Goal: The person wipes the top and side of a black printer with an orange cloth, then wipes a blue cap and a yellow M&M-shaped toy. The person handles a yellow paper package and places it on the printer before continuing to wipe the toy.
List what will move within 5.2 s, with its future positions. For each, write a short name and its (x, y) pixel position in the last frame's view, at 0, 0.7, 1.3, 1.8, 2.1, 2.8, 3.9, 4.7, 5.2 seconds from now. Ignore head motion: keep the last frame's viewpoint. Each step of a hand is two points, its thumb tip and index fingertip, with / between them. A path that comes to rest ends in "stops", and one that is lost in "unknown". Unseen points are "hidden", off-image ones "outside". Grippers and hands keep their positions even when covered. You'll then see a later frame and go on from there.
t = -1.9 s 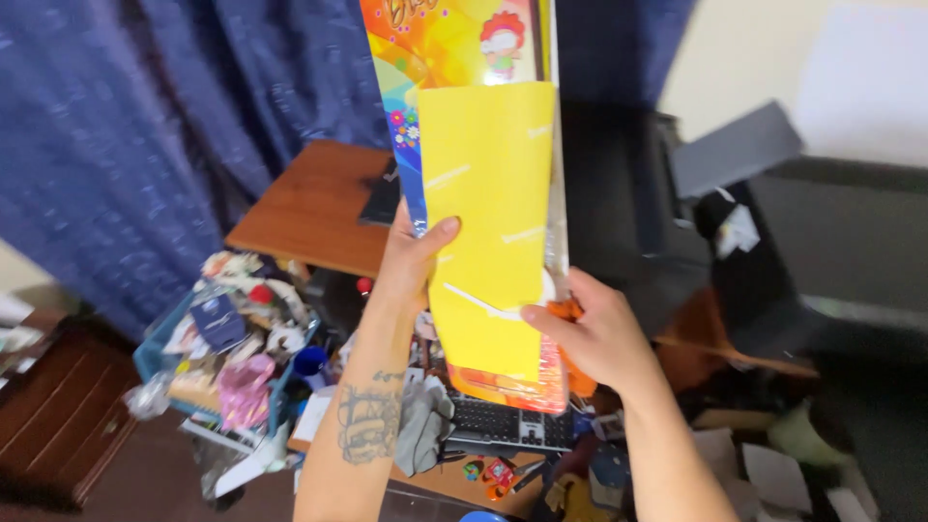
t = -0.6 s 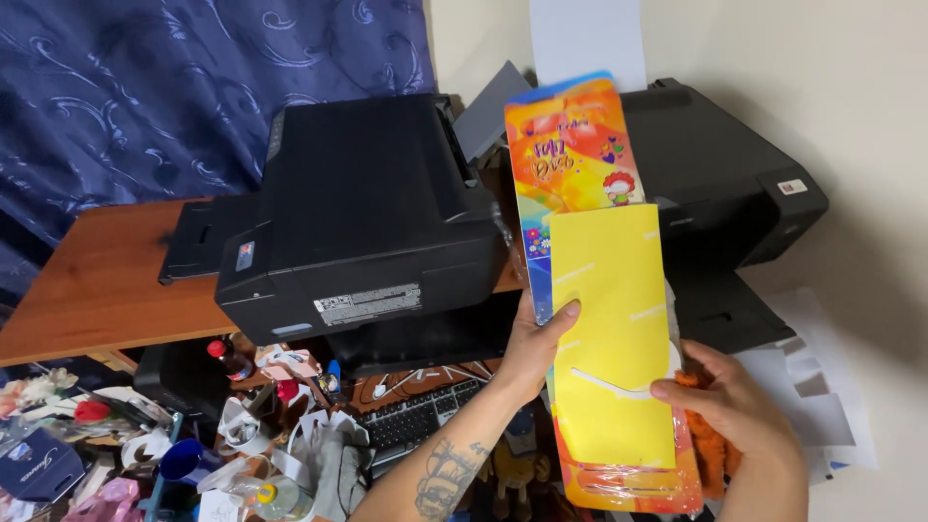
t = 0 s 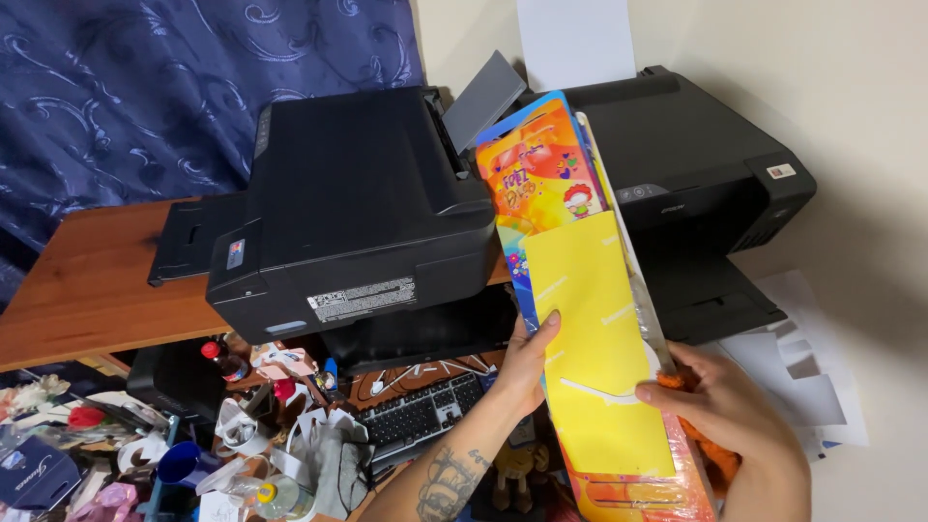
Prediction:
yellow paper and colorful package bundle: (587, 312) (547, 299) (532, 258) (528, 250) (525, 246) (523, 244) (525, 249) (546, 270) (546, 270)
orange cloth: (703, 442) (630, 361) (595, 295) (590, 290) (588, 290) (583, 291) (605, 293) (604, 310) (520, 393)
left hand: (554, 318)/(549, 297) (511, 275)/(527, 281) (511, 286)/(526, 288) (509, 272)/(516, 277) (503, 268)/(520, 278) (506, 286)/(517, 290) (461, 282)/(469, 298) (460, 291)/(485, 301) (460, 359)/(467, 346)
right hand: (638, 391)/(630, 354) (534, 318)/(555, 310) (514, 257)/(530, 253) (519, 235)/(544, 240) (513, 242)/(535, 242) (513, 239)/(533, 232) (575, 265)/(580, 253) (603, 284)/(596, 286) (559, 360)/(536, 347)

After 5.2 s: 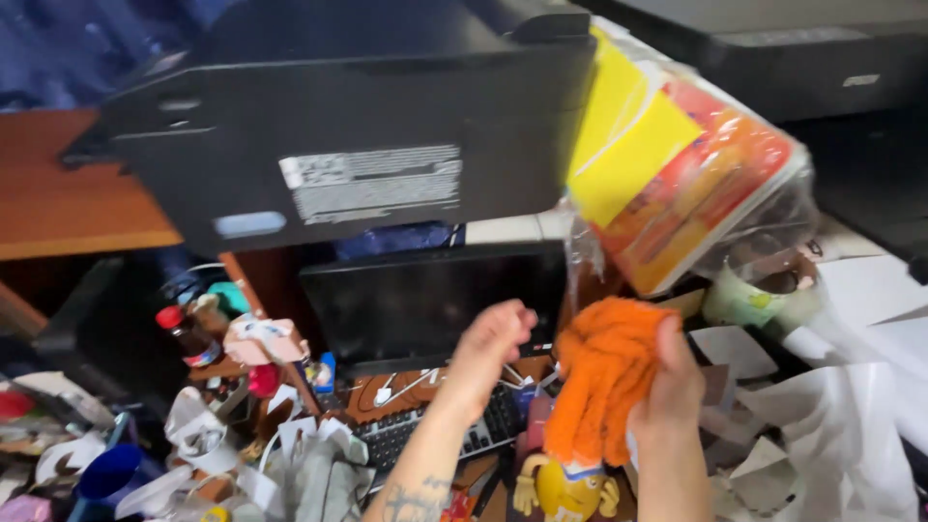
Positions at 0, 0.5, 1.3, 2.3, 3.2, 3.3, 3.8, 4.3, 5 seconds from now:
orange cloth: (606, 377) outside outside outside outside outside outside outside outside
left hand: (515, 318)/(522, 306) (440, 502)/(444, 471) outside outside outside outside outside (545, 477)/(528, 445) (587, 521)/(563, 441)
right hand: (675, 322)/(628, 308) (530, 461)/(544, 445) outside outside outside outside outside outside outside/(647, 489)

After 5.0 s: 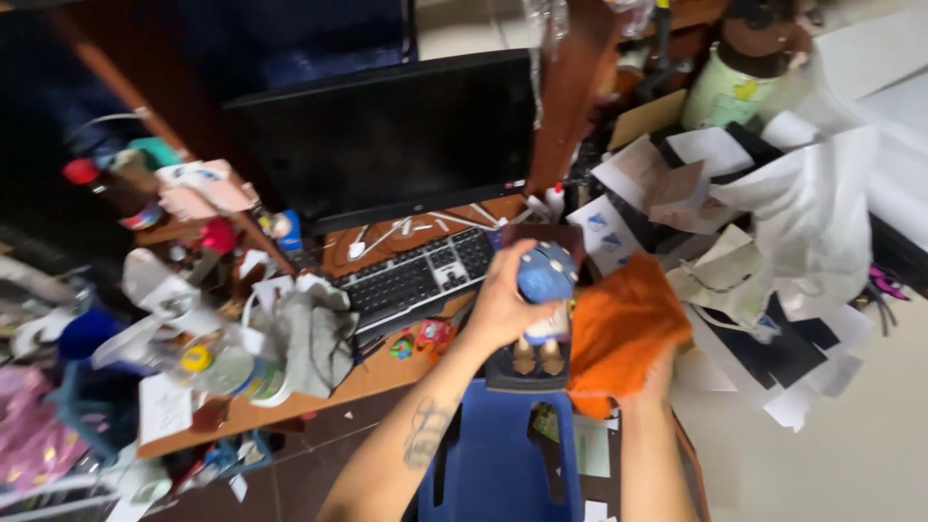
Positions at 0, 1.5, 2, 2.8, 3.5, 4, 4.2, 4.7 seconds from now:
orange cloth: (624, 334) (515, 354) (505, 343) (496, 337) (459, 404) (462, 397) (446, 402) (441, 400)
small blue cap: (547, 283) (466, 347) (460, 356) (460, 334) (406, 321) (408, 320) (407, 319) (427, 327)
left hand: (557, 309)/(533, 241) (425, 340)/(428, 294) (411, 348)/(427, 302) (408, 319)/(454, 310) (337, 306)/(402, 299) (340, 311)/(406, 296) (341, 311)/(404, 292) (361, 306)/(424, 313)
right hand: (583, 328)/(616, 275) (505, 328)/(486, 293) (551, 307)/(522, 284) (530, 323)/(527, 299) (471, 356)/(471, 355) (476, 346)/(471, 342) (439, 366)/(435, 352) (427, 369)/(424, 368)

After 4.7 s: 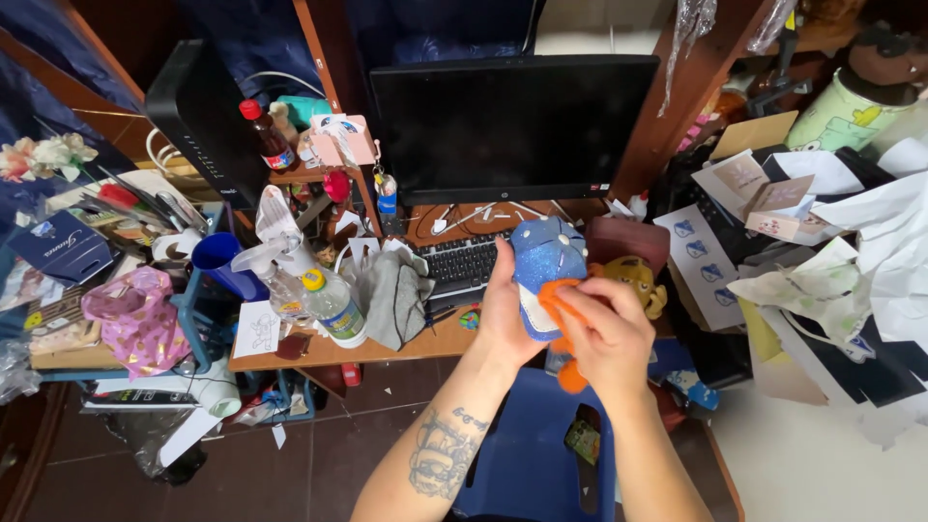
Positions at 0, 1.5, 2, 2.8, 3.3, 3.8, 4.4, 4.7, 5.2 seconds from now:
orange cloth: (566, 322) (580, 330) (574, 336) (611, 228) (623, 306) (495, 294) (606, 304) (544, 271) (440, 224)
small blue cap: (548, 268) (524, 258) (539, 250) (569, 203) (574, 234) (576, 242) (530, 239) (523, 223) (276, 164)
left hand: (500, 235)/(558, 247) (469, 222)/(534, 227) (494, 226)/(533, 222) (532, 224)/(585, 240) (527, 232)/(570, 253) (606, 273)/(528, 221) (554, 285)/(491, 221) (526, 288)/(512, 238) (319, 196)/(211, 132)
right hand: (554, 295)/(557, 290) (609, 296)/(600, 284) (626, 282)/(621, 272) (564, 259)/(561, 230) (680, 254)/(696, 232) (583, 285)/(582, 261) (635, 283)/(623, 271) (531, 294)/(522, 267) (465, 162)/(462, 172)

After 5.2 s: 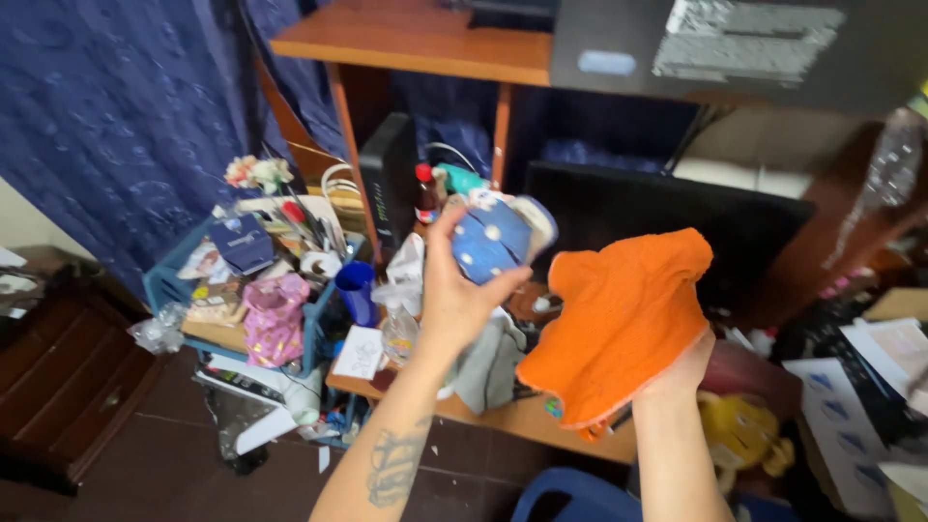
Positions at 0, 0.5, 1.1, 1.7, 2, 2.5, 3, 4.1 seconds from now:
orange cloth: (624, 322) (484, 188) (475, 158) (614, 325) (714, 458) (787, 424) (747, 418) (753, 399)
small blue cap: (497, 238) (398, 63) (396, 20) (416, 32) hidden hidden hidden hidden
left hand: (528, 272)/(463, 205) (430, 89)/(353, 41) (423, 36)/outside (581, 251)/(572, 222) (670, 371)/(665, 350) (688, 412)/(669, 399) (690, 408)/(683, 407) (656, 386)/(685, 397)
right hand: (663, 276)/(657, 283) (515, 139)/(517, 143) (502, 113)/(509, 112) (660, 306)/(669, 303) (761, 439)/(774, 435) (773, 414)/(789, 394) (715, 428)/(717, 405) (703, 393)/(710, 378)

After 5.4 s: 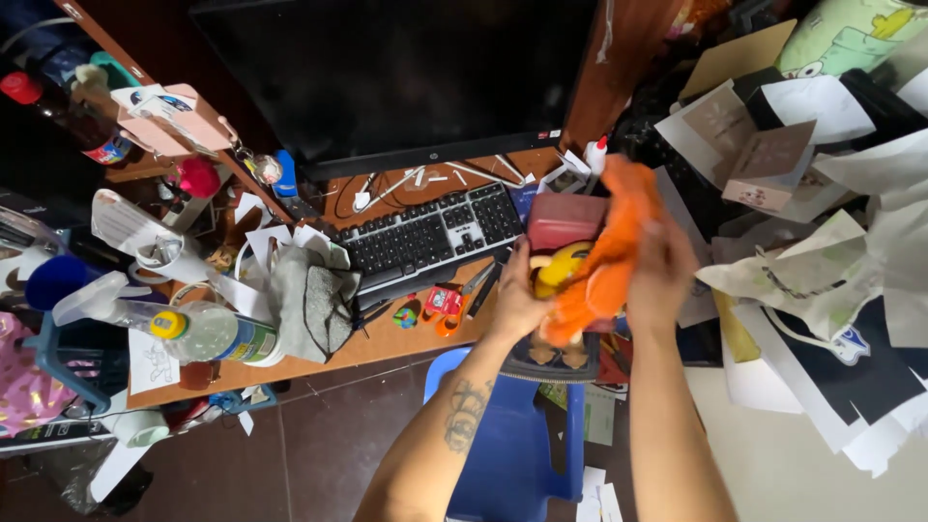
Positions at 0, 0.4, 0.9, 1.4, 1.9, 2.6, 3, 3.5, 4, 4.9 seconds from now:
orange cloth: (609, 254) (591, 219) (600, 237) (584, 216) (621, 225) (639, 235) (616, 252) (441, 327) (396, 340) (612, 294)
yellow M&M toy in armchair: (563, 276) (555, 273) (566, 266) (564, 269) (567, 272) (566, 276) (521, 326) (493, 460) (480, 470) (387, 503)
left hand: (569, 298)/(528, 239) (575, 296)/(535, 241) (570, 292)/(538, 246) (578, 290)/(540, 244) (541, 238)/(513, 199) (554, 252)/(541, 213) (505, 287)/(489, 240) (471, 383)/(452, 309) (451, 378)/(440, 293) (326, 425)/(316, 317)
right hand: (642, 232)/(644, 213) (538, 229)/(529, 202) (588, 206)/(587, 187) (569, 230)/(556, 214) (653, 197)/(656, 176) (696, 219)/(698, 197) (649, 238)/(656, 211) (445, 362)/(409, 320) (389, 394)/(340, 357) (737, 222)/(711, 230)

